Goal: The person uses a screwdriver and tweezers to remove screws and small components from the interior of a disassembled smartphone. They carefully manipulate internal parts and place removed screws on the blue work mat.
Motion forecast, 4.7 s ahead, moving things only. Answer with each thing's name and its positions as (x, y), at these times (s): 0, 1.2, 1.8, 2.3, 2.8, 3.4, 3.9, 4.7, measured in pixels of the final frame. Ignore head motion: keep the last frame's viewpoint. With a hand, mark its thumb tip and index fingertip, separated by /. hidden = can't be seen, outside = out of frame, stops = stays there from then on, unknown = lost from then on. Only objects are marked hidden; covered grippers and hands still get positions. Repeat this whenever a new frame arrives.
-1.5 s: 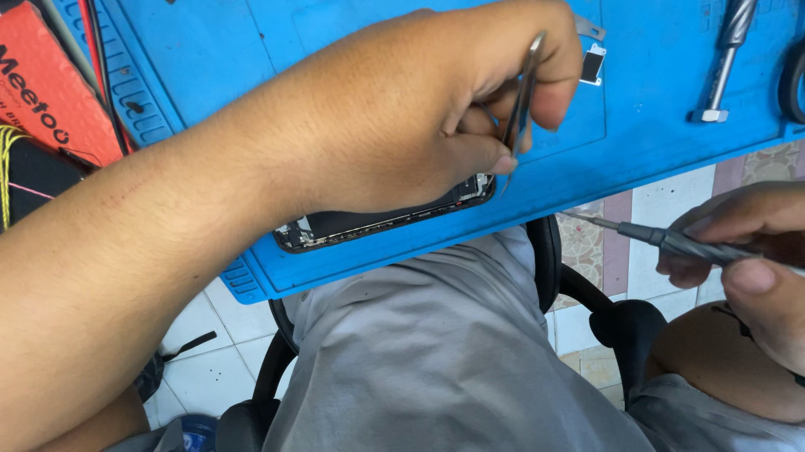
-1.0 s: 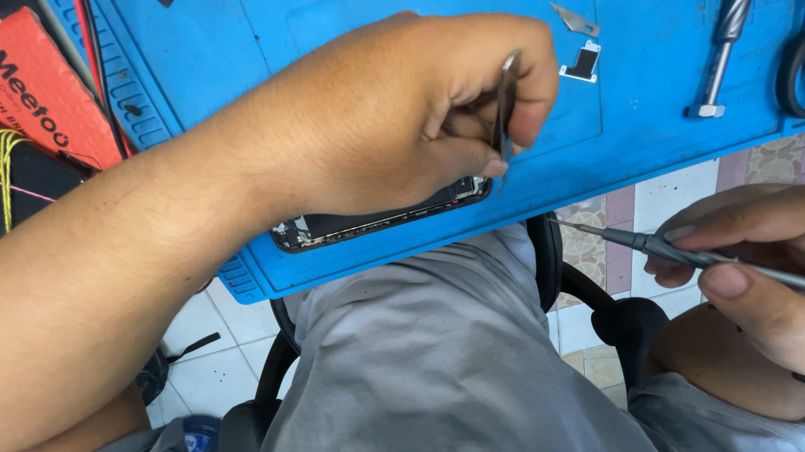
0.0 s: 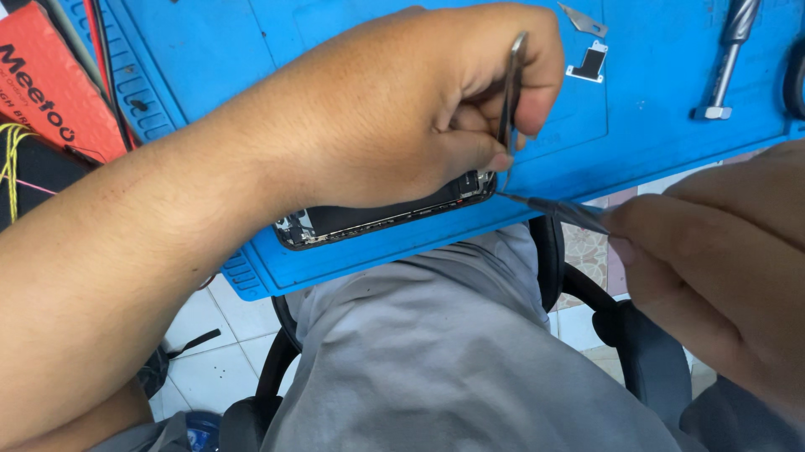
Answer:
silver precision screwdriver with black cap: (591, 218) (532, 208) (606, 235) (590, 235) (548, 245) (604, 222) (572, 206) (662, 185)
curved metal tweezers: (511, 107) (506, 103) (504, 102) (505, 99) (501, 97) (506, 99) (499, 85) outside
opened smartphone with exposed battery: (385, 213) (381, 209) (379, 209) (378, 208) (380, 208) (382, 209) (382, 203) (377, 161)
left hand: (508, 163)/(525, 117) (502, 154)/(523, 110) (506, 149)/(522, 100) (509, 147)/(522, 98) (504, 151)/(515, 103) (507, 154)/(522, 100) (514, 140)/(517, 85) outside
right hand: (624, 253)/(624, 221) (576, 276)/(563, 210) (551, 295)/(527, 218) (567, 299)/(540, 229) (547, 285)/(516, 246) (618, 276)/(603, 240) (607, 241)/(594, 213) (679, 196)/(703, 182)

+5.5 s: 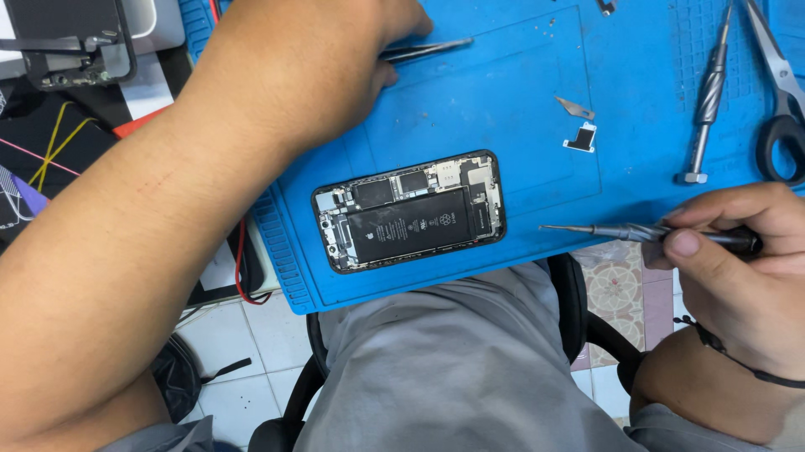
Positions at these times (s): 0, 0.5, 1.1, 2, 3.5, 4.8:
silver precision screwdriver with black cap: (646, 234) (607, 228) (589, 238) (630, 221) (563, 223) (504, 214)
curved metal tweezers: (405, 53) (388, 64) stops
opened smartphone with exposed battery: (409, 212) (409, 212) (409, 212) (439, 209) stops
left hand: (384, 66)/(414, 23) (495, 241)/(511, 147) (489, 239)/(498, 153) (478, 307)/(488, 197) (470, 305)/(488, 200) (470, 303)/(485, 197)
right hand: (677, 239)/(694, 233) (636, 232)/(654, 228) (612, 242)/(630, 231) (638, 256)/(649, 225) (578, 251)/(587, 224) (558, 246)/(567, 212)

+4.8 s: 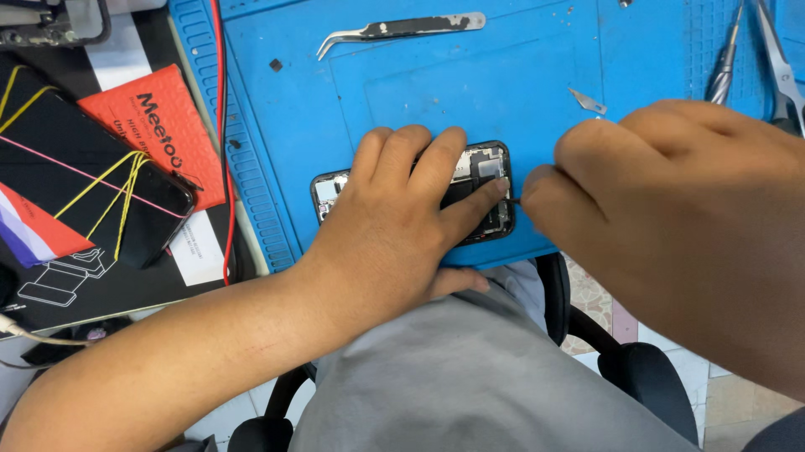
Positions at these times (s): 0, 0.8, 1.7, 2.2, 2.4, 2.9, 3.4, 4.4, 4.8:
silver precision screwdriver with black cap: (518, 202) (517, 211) (554, 130) (556, 225) (546, 232) (541, 252) (553, 263) (602, 245) (590, 247)
opened smartphone with exposed battery: (453, 196) (402, 215) (407, 228) (407, 226) (407, 226) (407, 226) (407, 226) (415, 191) (417, 194)
left hand: (479, 293)/(501, 184) (406, 322)/(371, 214) (360, 242)/(310, 183) (418, 294)/(320, 157) (418, 293)/(311, 160) (417, 308)/(320, 193) (430, 312)/(318, 192) (489, 321)/(490, 234) (485, 321)/(488, 238)
right hand: (574, 236)/(584, 202) (573, 253)/(584, 221) (558, 147)/(585, 120) (569, 220)/(575, 198) (560, 236)/(571, 208) (556, 254)/(563, 231) (568, 268)/(574, 234) (625, 274)/(635, 250) (600, 267)/(613, 250)

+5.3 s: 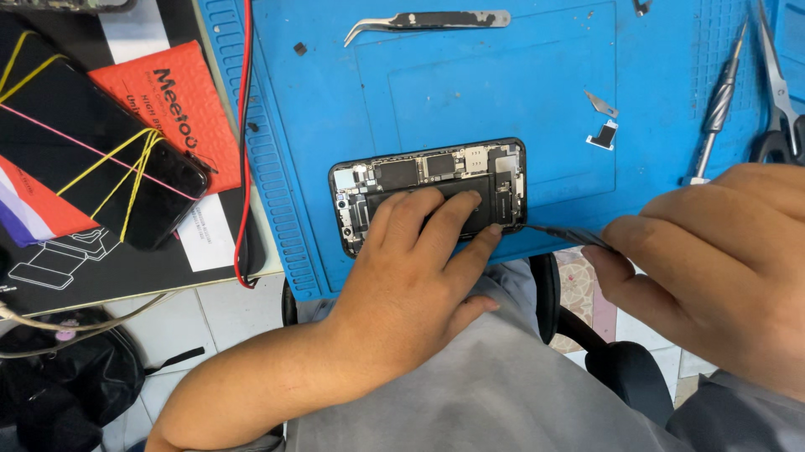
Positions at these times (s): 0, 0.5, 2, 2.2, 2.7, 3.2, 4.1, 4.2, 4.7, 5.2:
silver precision screwdriver with black cap: (591, 239) (573, 237) (570, 255) (571, 250) (572, 249) (568, 245) (524, 151) (543, 161) (541, 212) (542, 226)
opened smartphone with exposed battery: (429, 186) (426, 186) (408, 194) (406, 192) (405, 178) (403, 172) (394, 183) stops
left hand: (488, 312)/(496, 231) (486, 313)/(494, 228) (263, 262)/(236, 153) (269, 257)/(260, 158) (309, 259)/(278, 158) (314, 249)/(278, 146) (351, 228)/(290, 159) (367, 224)/(289, 158) (407, 246)/(286, 130) (413, 252)/(260, 126)
right hand: (600, 262)/(615, 245) (584, 282)/(612, 250) (592, 300)/(608, 262) (594, 290)/(611, 257) (593, 289)/(604, 254) (588, 282)/(593, 246) (532, 170)/(557, 136) (546, 180)/(570, 144) (551, 229)/(569, 192) (553, 238)/(570, 198)

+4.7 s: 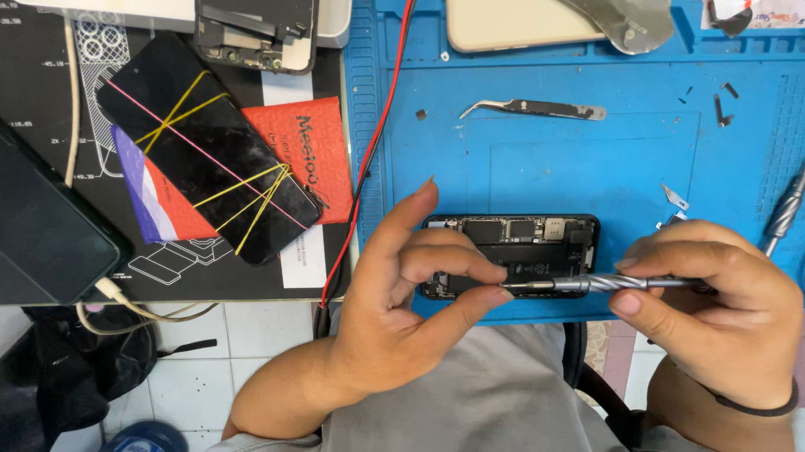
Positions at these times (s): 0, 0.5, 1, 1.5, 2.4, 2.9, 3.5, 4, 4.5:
silver precision screwdriver with black cap: (611, 284) (611, 297) (614, 301) (629, 305) (656, 315) (637, 313) (646, 313) (635, 309) (683, 320)
left hand: (498, 303)/(425, 192) (503, 309)/(432, 202) (502, 309)/(438, 239) (510, 318)/(420, 197) (486, 299)/(441, 180) stops
right hand: (619, 301)/(643, 271) (619, 310)/(644, 277) (622, 312)/(639, 277) (643, 320)/(658, 277) (674, 340)/(677, 316) (651, 356)/(665, 325) (663, 356)/(685, 334) (646, 349)/(670, 323) (712, 356)/(717, 319)

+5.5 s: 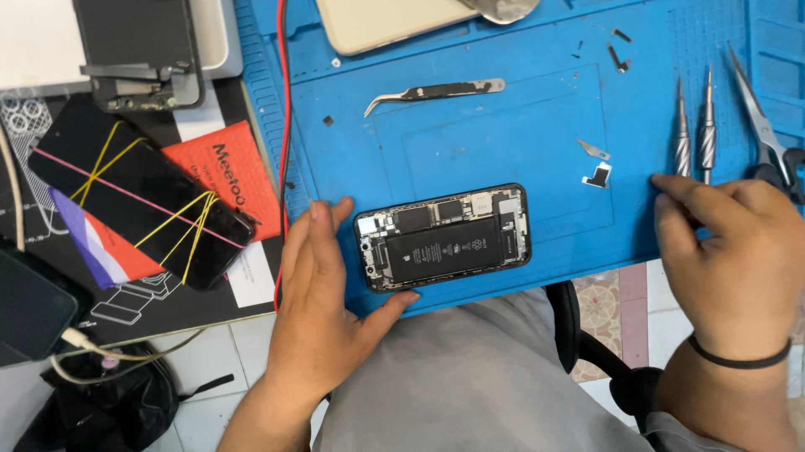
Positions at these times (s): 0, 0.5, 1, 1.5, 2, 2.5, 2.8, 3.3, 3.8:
opened smartphone with exposed battery: (441, 237) (439, 237) (439, 236) (432, 236) (438, 233) (441, 223) (433, 221) stops
left hand: (409, 297)/(314, 202) (399, 294)/(300, 205) (400, 290)/(299, 207) (397, 289)/(298, 205) (398, 284)/(310, 208) (408, 286)/(301, 205) (407, 279)/(295, 200) (398, 281)/(284, 203) (393, 292)/(286, 219)
right hand: (666, 203)/(667, 183) (523, 275)/(512, 189) (500, 276)/(478, 198) (455, 289)/(421, 221) (472, 275)/(423, 200) (562, 271)/(562, 183) (598, 265)/(602, 201) (606, 211)/(613, 168) outside

